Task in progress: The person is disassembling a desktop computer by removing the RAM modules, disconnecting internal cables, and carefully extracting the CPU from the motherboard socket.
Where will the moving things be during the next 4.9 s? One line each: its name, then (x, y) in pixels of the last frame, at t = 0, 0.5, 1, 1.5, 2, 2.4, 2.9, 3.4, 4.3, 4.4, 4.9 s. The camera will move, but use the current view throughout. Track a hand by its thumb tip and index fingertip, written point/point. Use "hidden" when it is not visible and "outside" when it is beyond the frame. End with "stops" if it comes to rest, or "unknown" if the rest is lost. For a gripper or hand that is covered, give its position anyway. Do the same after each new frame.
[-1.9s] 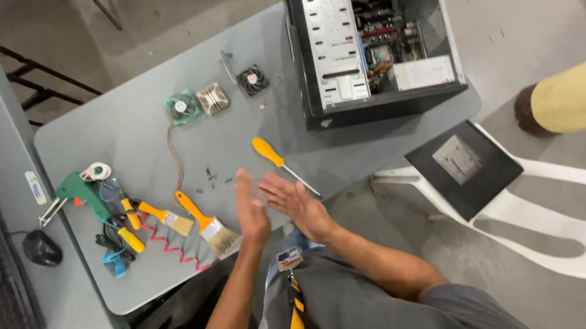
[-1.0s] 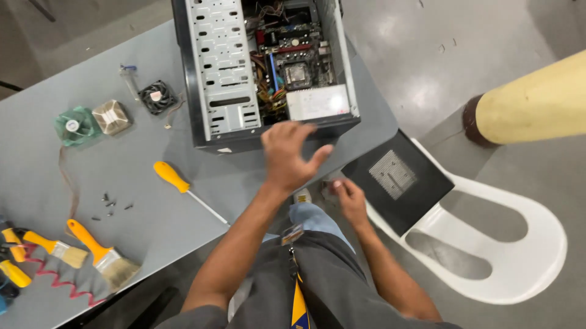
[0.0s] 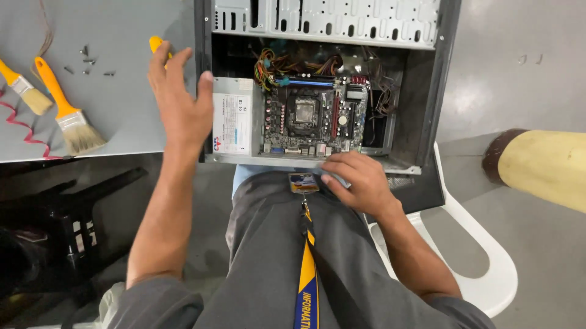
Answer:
bundle of colored power cables: (275, 68) (280, 65) (278, 65) (281, 64) (274, 78) (259, 79) (255, 73) (252, 76) (248, 70) (244, 68) (249, 71)
left hand: (204, 74)/(191, 51) (260, 53)/(253, 63) (247, 57)/(247, 66) (258, 56)/(253, 73) (232, 48)/(236, 46) (224, 55)/(198, 33) (225, 55)/(198, 35) (223, 57)/(198, 36) (217, 54)/(197, 32) (216, 55)/(198, 33) (213, 65)/(198, 33)
right hand: (324, 175)/(322, 166) (319, 167)/(320, 163) (318, 162)/(320, 161) (316, 161)/(320, 161) (296, 140)/(294, 127) (279, 99)/(269, 84) (277, 94)/(260, 94) (280, 102)/(274, 94) (277, 101)/(272, 96) (278, 101)/(280, 94) (279, 93)/(277, 92)

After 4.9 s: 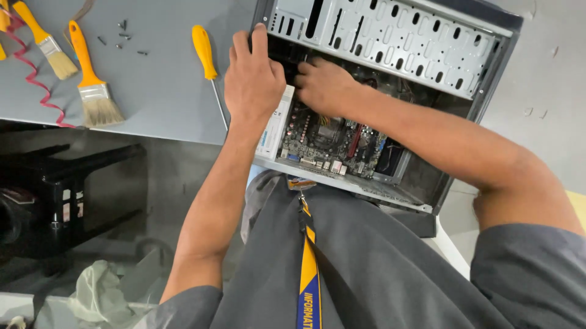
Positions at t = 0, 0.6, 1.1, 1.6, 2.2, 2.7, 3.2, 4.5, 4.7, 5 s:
blue RAM stick: (348, 100) (348, 100) (348, 100) (348, 100) (348, 100) (348, 100) (348, 100) (402, 129) (374, 135) (314, 119)
bundle of colored power cables: (299, 77) (314, 81) (323, 85) (328, 87) (327, 83) (325, 84) (324, 82) (341, 79) (328, 78) (310, 76)
left hand: (267, 64)/(261, 30) (271, 57)/(260, 31) (294, 73)/(301, 65) (290, 118)/(296, 100) (301, 118)/(303, 98) (300, 118)/(300, 99) (295, 124)/(296, 108) (347, 79)/(333, 72) (365, 106)/(355, 113) (296, 114)/(309, 117)
right hand: (317, 102)/(315, 100) (343, 96)/(331, 79) (392, 127)/(387, 106) (383, 135)/(370, 108) (382, 133)/(369, 109) (384, 134)/(370, 109) (378, 127)/(377, 120) (420, 135)/(414, 133) (395, 139)/(388, 134) (331, 111)/(326, 106)

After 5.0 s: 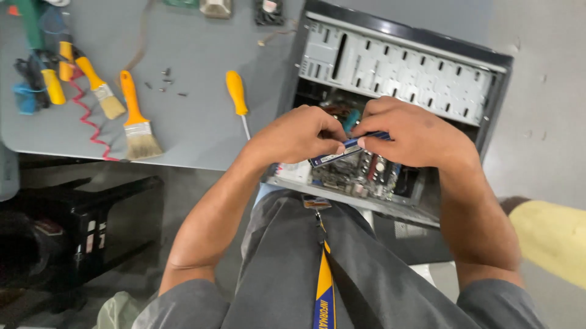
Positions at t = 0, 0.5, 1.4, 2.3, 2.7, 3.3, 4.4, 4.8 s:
blue RAM stick: (348, 149) (208, 68) (220, 49) (408, 133) (400, 134) (362, 126) (349, 123) (349, 124)
bundle of colored power cables: (342, 113) (342, 113) (342, 113) (342, 113) (342, 113) (360, 112) stops
left hand: (337, 145)/(347, 148) (195, 75)/(205, 80) (204, 59)/(214, 61) (393, 132)/(393, 129) (400, 123)/(398, 120) (332, 139)/(334, 126) (348, 109)/(360, 106) (348, 110)/(361, 107)
right hand: (364, 142)/(359, 138) (404, 120)/(400, 112) (374, 160)/(373, 157) (439, 162)/(451, 151) (407, 144)/(411, 141) (380, 130)/(379, 135) (368, 127)/(361, 127) (364, 127)/(361, 125)

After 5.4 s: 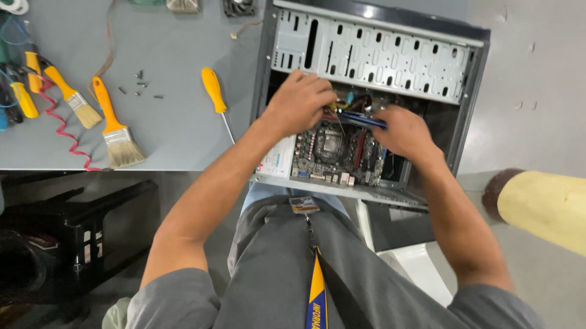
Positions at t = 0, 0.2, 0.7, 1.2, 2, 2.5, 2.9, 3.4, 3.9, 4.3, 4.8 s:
blue RAM stick: (359, 120) (395, 129) (332, 136) (169, 18) (192, 35) (178, 20) (211, 48) stops
bundle of colored power cables: (338, 104) (335, 107) (313, 108) stops
left hand: (324, 107)/(331, 100) (317, 116)/(324, 110) (316, 136)/(319, 140) (167, 30)/(176, 31) (183, 37)/(190, 33) (179, 27)/(184, 23) (280, 77)/(268, 54) (288, 81)/(282, 66) (290, 80)/(284, 71) stops
right hand: (373, 130)/(374, 122) (400, 141)/(402, 130) (342, 145)/(327, 136) (387, 102)/(400, 83) (417, 159)/(418, 152) (409, 152)/(409, 147) (393, 129)/(395, 124) (376, 117)/(371, 108) (364, 133)/(363, 131) (397, 162)/(374, 158) (396, 158)/(369, 159)

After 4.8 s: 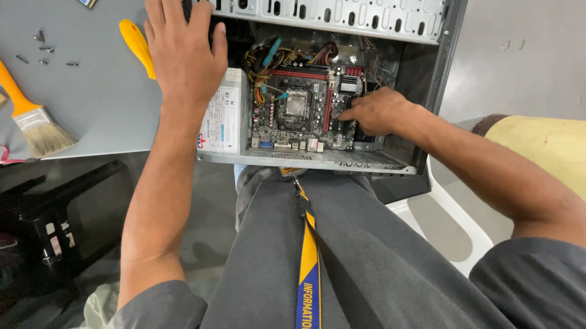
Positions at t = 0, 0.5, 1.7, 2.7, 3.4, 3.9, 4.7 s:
silver coin cell battery: (338, 115) (338, 115) (338, 110) (341, 112) (338, 113) (333, 110) (324, 103)
left hand: (217, 22)/(205, 14) (216, 21)/outside (209, 16)/(202, 11) (202, 18)/(197, 3) (204, 18)/outside (204, 16)/(199, 2) (282, 80)/(278, 60)
right hand: (365, 114)/(336, 117) (355, 117)/(335, 115) (348, 108)/(340, 109) (351, 112)/(340, 115) (344, 119)/(342, 106) (337, 117)/(350, 112) (318, 105)/(334, 110)

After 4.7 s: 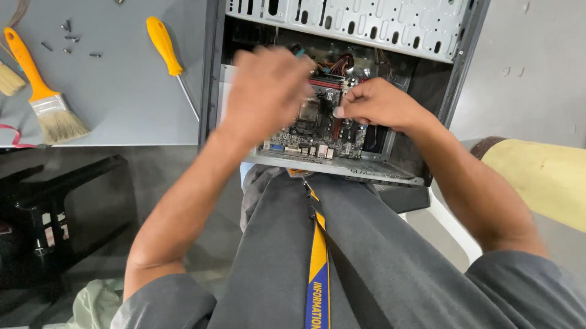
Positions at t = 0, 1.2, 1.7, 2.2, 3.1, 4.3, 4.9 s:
silver coin cell battery: (339, 112) hidden outside stops
left hand: (308, 86)/(307, 67) outside (262, 7)/outside (303, 100)/(299, 105) (288, 82)/(291, 98) (304, 115)/(300, 115) (309, 119)/(306, 110)
right hand: (336, 113)/(352, 119) (391, 105)/(385, 103) (334, 114)/(332, 109) (316, 129)/(322, 119) (323, 125)/(331, 121) (354, 74)/(357, 80) (356, 75)/(358, 80)

